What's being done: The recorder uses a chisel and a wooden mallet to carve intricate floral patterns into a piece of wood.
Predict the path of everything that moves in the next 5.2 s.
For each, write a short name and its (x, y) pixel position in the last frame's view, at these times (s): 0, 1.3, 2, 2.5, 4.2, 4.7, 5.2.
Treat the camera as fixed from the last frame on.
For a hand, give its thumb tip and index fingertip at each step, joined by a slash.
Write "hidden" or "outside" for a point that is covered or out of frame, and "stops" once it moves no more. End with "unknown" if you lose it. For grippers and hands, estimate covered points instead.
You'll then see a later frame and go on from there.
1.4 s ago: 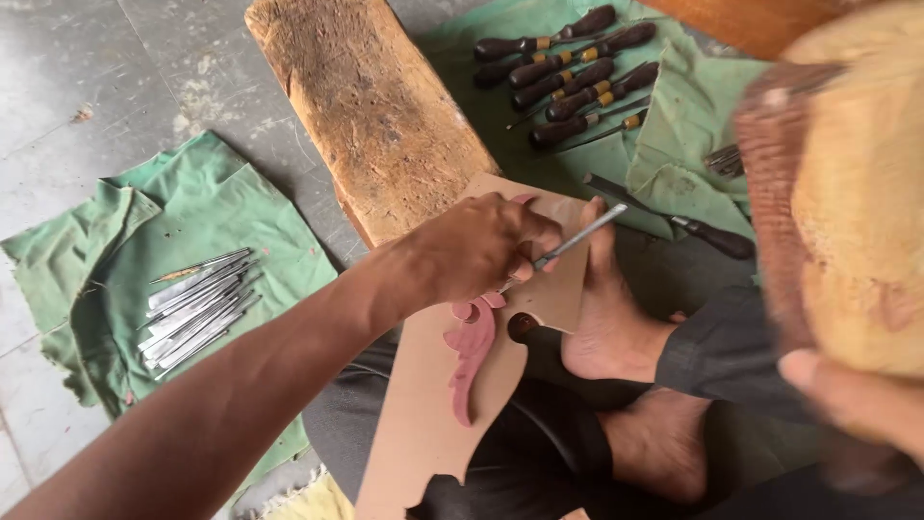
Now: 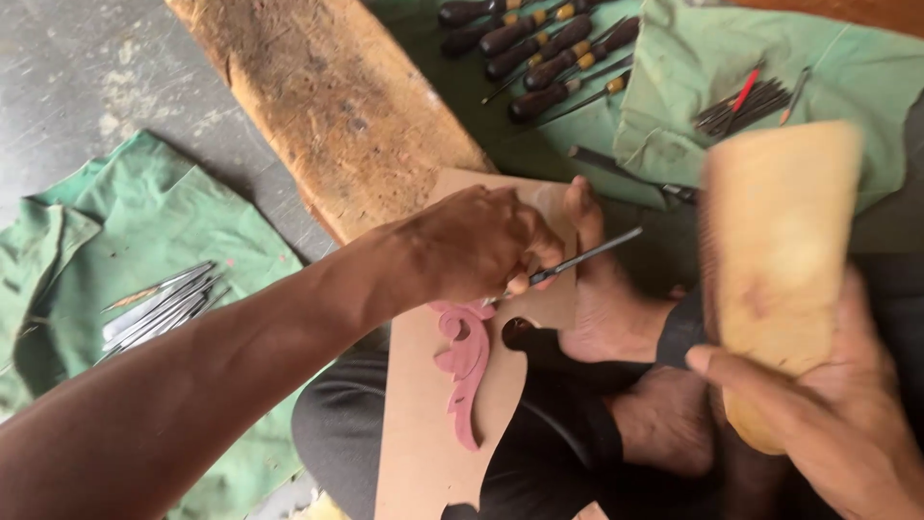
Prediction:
wooden block mallet: (777, 274) (739, 310) (788, 276) outside (883, 185) (842, 165) hidden
thin steel chisel: (570, 263) (567, 295) (417, 130) (388, 243) hidden hidden (650, 466)
left hand: (515, 287)/(538, 285) (506, 313)/(538, 302) (418, 204)/(426, 185) (413, 293)/(410, 262) unknown
right hand: (694, 365)/(744, 245) (669, 414)/(742, 297) (790, 357)/(810, 240) (883, 170)/(892, 70) (841, 186)/(828, 155) (842, 176)/(819, 145) (791, 236)/(750, 197)

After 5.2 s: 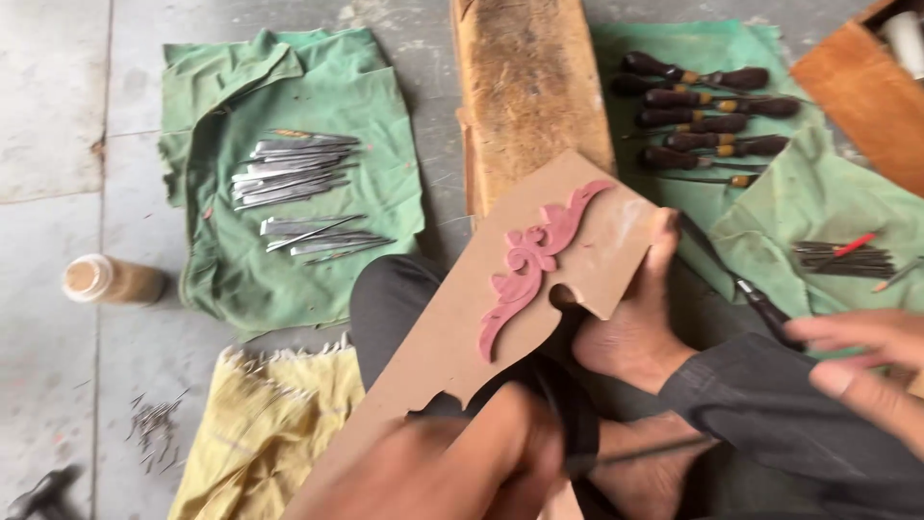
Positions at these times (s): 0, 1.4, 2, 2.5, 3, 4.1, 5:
thin steel chisel: (642, 454) (854, 304) (831, 286) stops
board with pink floral carving: (498, 303) (502, 293) (462, 312) (487, 294) stops
left hand: (552, 464)/(524, 440) (480, 290)/(462, 231) (440, 337)/(437, 314) (371, 306)/(368, 287) (330, 214)/(300, 184) (295, 175)/(291, 175) (507, 210)/(503, 194)
right hand: (830, 375)/(808, 325) (872, 316)/(858, 303) (611, 223)/(540, 219) (642, 223)/(563, 218) (655, 207)/(557, 203) (658, 203)/(563, 208) (647, 207)/(553, 206)

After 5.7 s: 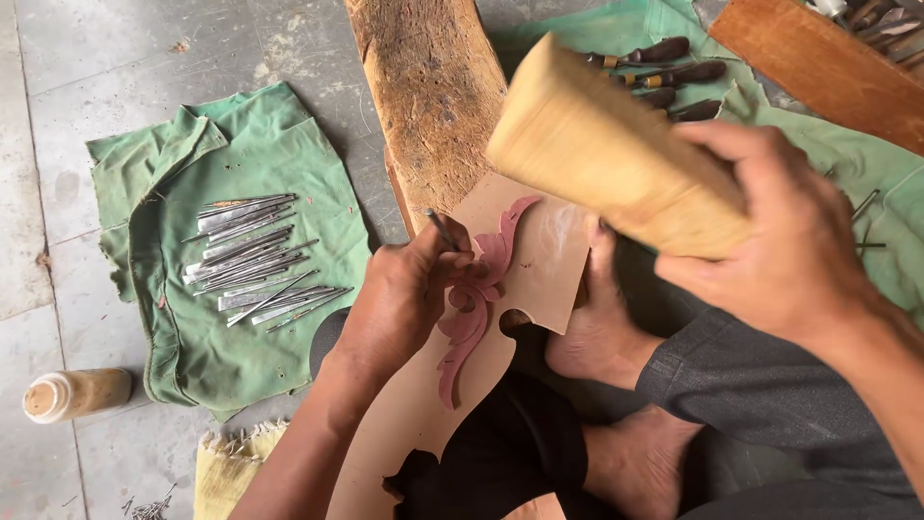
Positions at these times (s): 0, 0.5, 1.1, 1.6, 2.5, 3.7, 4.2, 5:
wooden block mallet: (635, 166) (566, 185) (573, 155) (554, 203) (550, 195) (519, 206) (498, 212) (477, 201)
left hand: (442, 267)/(456, 247) (446, 273)/(467, 248) (451, 257)/(455, 250) (459, 248)/(490, 245) (474, 261)/(496, 247) (481, 290)/(457, 266) (465, 281)/(455, 272) (455, 280)/(455, 266)
right hand: (655, 261)/(693, 132) (597, 271)/(595, 163) (611, 248)/(630, 107) (611, 250)/(549, 195) (603, 257)/(559, 196) (594, 284)/(544, 179) (580, 291)/(536, 186) (574, 284)/(533, 188)

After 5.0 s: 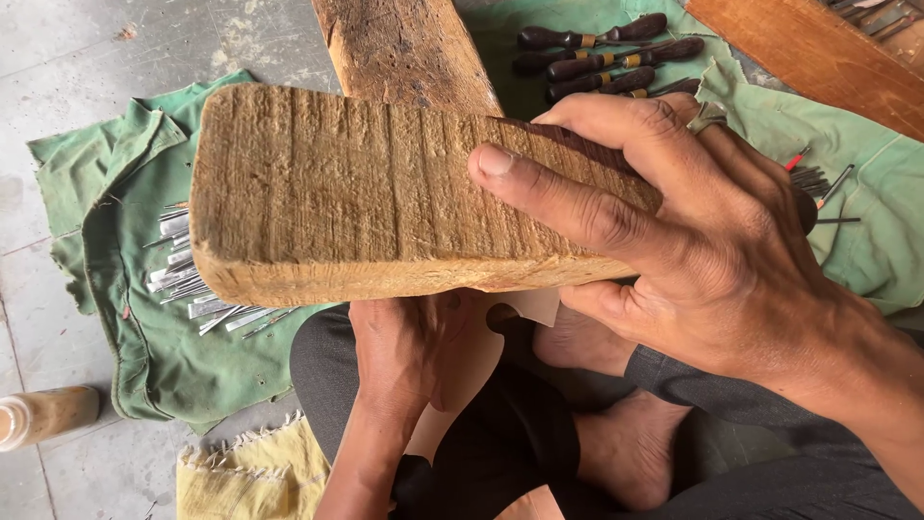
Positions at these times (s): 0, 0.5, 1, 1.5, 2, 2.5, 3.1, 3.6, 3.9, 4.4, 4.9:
wooden block mallet: (440, 199) (408, 189) (472, 203) (405, 156) (418, 160) (404, 162) (419, 178) (393, 181) (436, 199) (472, 201) (560, 208)
left hand: (431, 278)/(430, 263) (448, 283)/(439, 284) (455, 282)/(459, 272) (430, 270)/(422, 251) (437, 274)/(438, 257) (446, 274)/(445, 268) (438, 285)/(447, 260) (452, 290)/(454, 268) (448, 294)/(464, 278) (434, 281)/(438, 257) (423, 293)/(409, 276)
right hand: (550, 279)/(493, 186) (537, 255)/(485, 159) (535, 233)/(465, 207) (546, 250)/(505, 119) (545, 246)/(508, 123) (533, 256)/(493, 149) (522, 250)/(462, 179) (518, 241)/(441, 180) (536, 225)/(440, 194) (529, 248)/(460, 194) (630, 284)/(577, 175)

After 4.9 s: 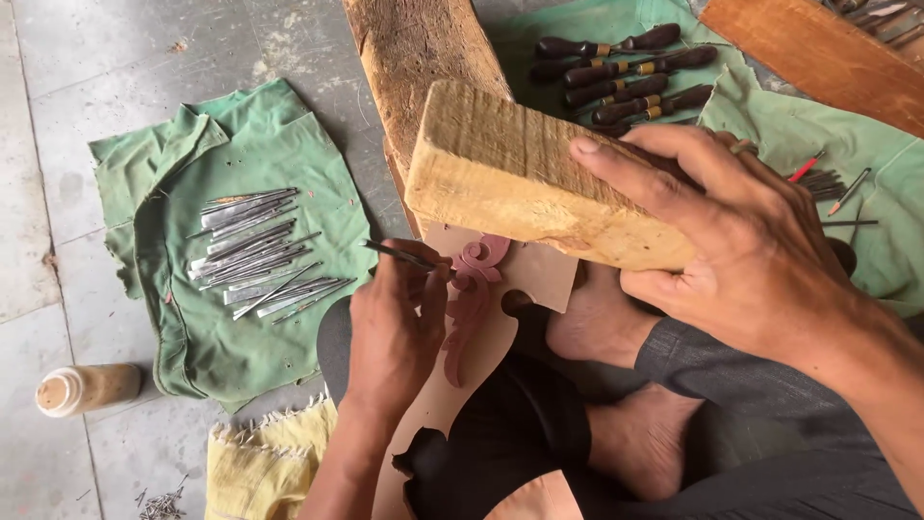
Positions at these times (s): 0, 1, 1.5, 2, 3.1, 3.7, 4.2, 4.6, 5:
wooden block mallet: (570, 188) (484, 206) (479, 181) (479, 195) (498, 221) (512, 222) (528, 221) (518, 191) (529, 187)
left hand: (439, 273)/(426, 256) (462, 282)/(458, 260) (444, 274)/(453, 265) (435, 272)/(440, 258) (438, 284)/(454, 256) (427, 292)/(463, 264) (445, 283)/(473, 258) (444, 281)/(469, 255) (466, 291)/(493, 262)
right hand: (637, 264)/(585, 154) (554, 252)/(501, 194) (575, 264)/(518, 170) (575, 285)/(519, 186) (562, 273)/(513, 218) (572, 259)/(512, 225) (580, 258)/(537, 233) (594, 280)/(561, 186) (611, 269)/(579, 163)

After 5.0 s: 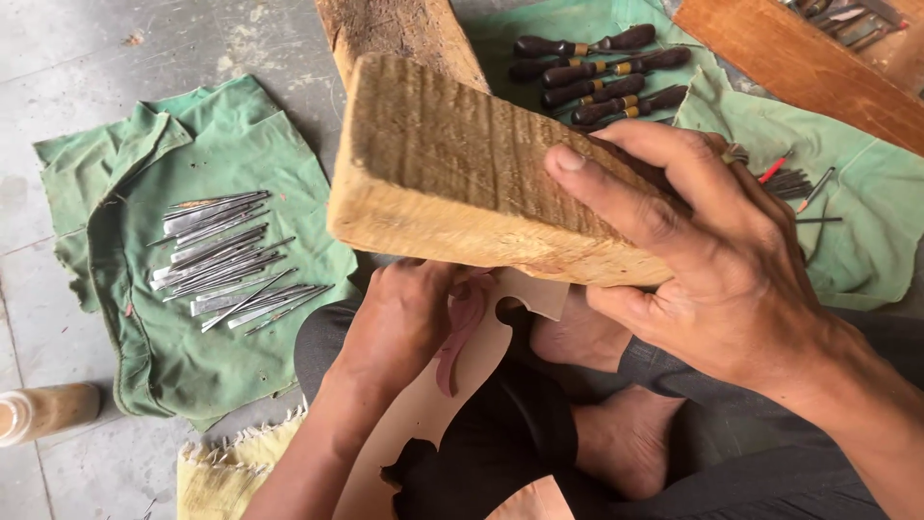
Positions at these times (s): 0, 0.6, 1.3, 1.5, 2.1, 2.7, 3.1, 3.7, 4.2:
wooden block mallet: (513, 188) (492, 210) (481, 212) (468, 212) (501, 246) (663, 165) hidden hidden hidden
thin steel chisel: hidden hidden hidden hidden hidden (366, 328) (272, 341) (279, 288) hidden
left hand: (452, 293)/(479, 263) (456, 288)/(480, 255) (453, 279)/(459, 236) (448, 286)/(450, 251) (493, 324)/(493, 298) (407, 319)/(405, 311) (327, 331)/(312, 315) (293, 306)/(287, 297) (318, 303)/(306, 286)
right hand: (597, 269)/(563, 165) (562, 248)/(514, 217) (562, 297)/(513, 203) (545, 306)/(513, 210) (559, 305)/(496, 254) (614, 277)/(629, 170) (624, 213)/(527, 224) (628, 209)/(535, 217) (618, 210)/(532, 222)

